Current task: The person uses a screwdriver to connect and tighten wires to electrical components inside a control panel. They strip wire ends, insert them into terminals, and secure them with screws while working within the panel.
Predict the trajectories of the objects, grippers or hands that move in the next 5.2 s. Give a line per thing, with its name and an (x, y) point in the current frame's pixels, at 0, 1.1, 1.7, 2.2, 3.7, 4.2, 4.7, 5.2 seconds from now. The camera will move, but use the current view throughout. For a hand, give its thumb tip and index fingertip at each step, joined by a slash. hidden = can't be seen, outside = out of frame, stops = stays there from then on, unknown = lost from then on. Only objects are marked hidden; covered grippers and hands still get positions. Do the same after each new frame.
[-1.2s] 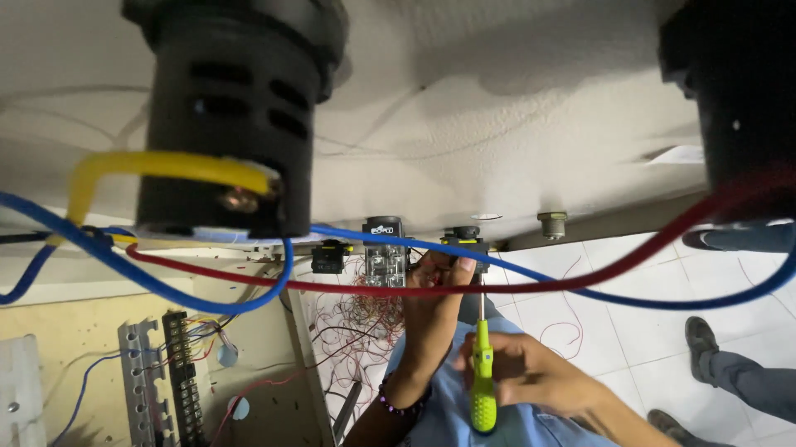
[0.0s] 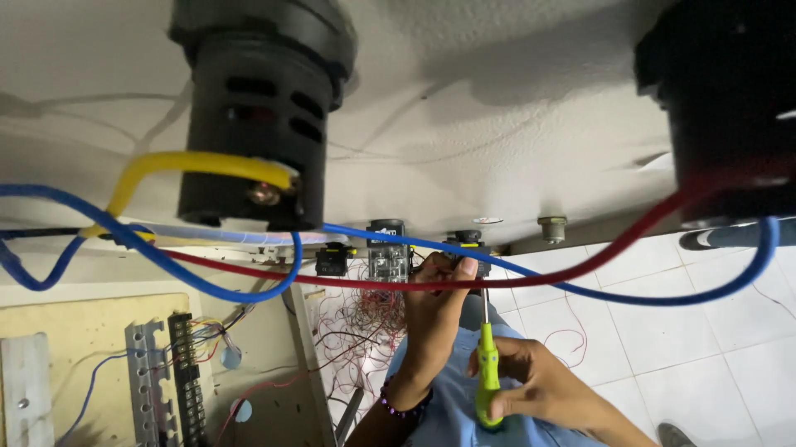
lime-green screwdriver: (488, 358) (486, 362) (515, 361) (505, 368) (535, 311) (556, 288) (535, 255) (521, 256)
thin red wire: hidden hidden hidden hidden (508, 344) (532, 307) (509, 225) (496, 238)
left hand: (470, 263)/(466, 280) (471, 264)/(458, 286) (466, 266)/(455, 296) (466, 258)/(452, 283) (509, 309)/(514, 265) (527, 307)/(525, 305) (453, 245)/(463, 245) (452, 245)/(456, 252)
right hand: (480, 416)/(469, 378) (505, 404)/(456, 370) (516, 369)/(459, 338) (499, 374)/(472, 345) (500, 331)/(497, 315) (532, 316)/(531, 319) (516, 252)/(517, 237) (512, 250)/(513, 244)

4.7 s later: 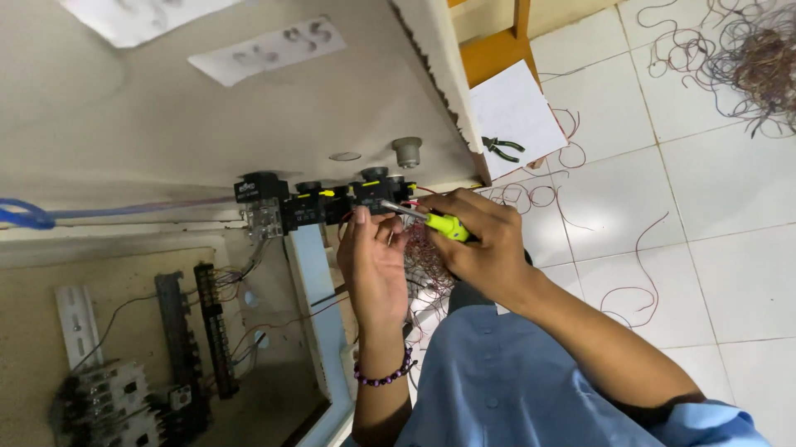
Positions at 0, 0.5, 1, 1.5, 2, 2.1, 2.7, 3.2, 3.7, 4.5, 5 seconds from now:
lime-green screwdriver: (440, 223) (415, 227) (411, 216) (426, 204) (422, 209) (421, 211) (415, 215) (420, 208) (407, 216) (425, 199) (424, 183)
thin red wire: (422, 191) (403, 206) (403, 206) (402, 207) (401, 209) (402, 211) (404, 213) (404, 207) (407, 203) (411, 198) (413, 175)
left hand: (363, 213)/(379, 212) (367, 212)/(373, 219) (374, 212)/(377, 218) (373, 211)/(381, 220) (372, 211)/(380, 222) (374, 212)/(380, 223) (381, 213)/(388, 218) (380, 207)/(390, 209) (385, 202)/(394, 210) (387, 195)/(410, 187) (385, 173)/(403, 170)
right hand: (421, 220)/(418, 205) (406, 220)/(407, 214) (409, 217)/(399, 211) (414, 219)/(409, 211) (414, 215)/(410, 217) (417, 217)/(413, 223) (413, 216)/(405, 219) (412, 214)/(409, 222) (406, 206)/(404, 214) (427, 215)/(423, 217) (420, 204)/(427, 184)

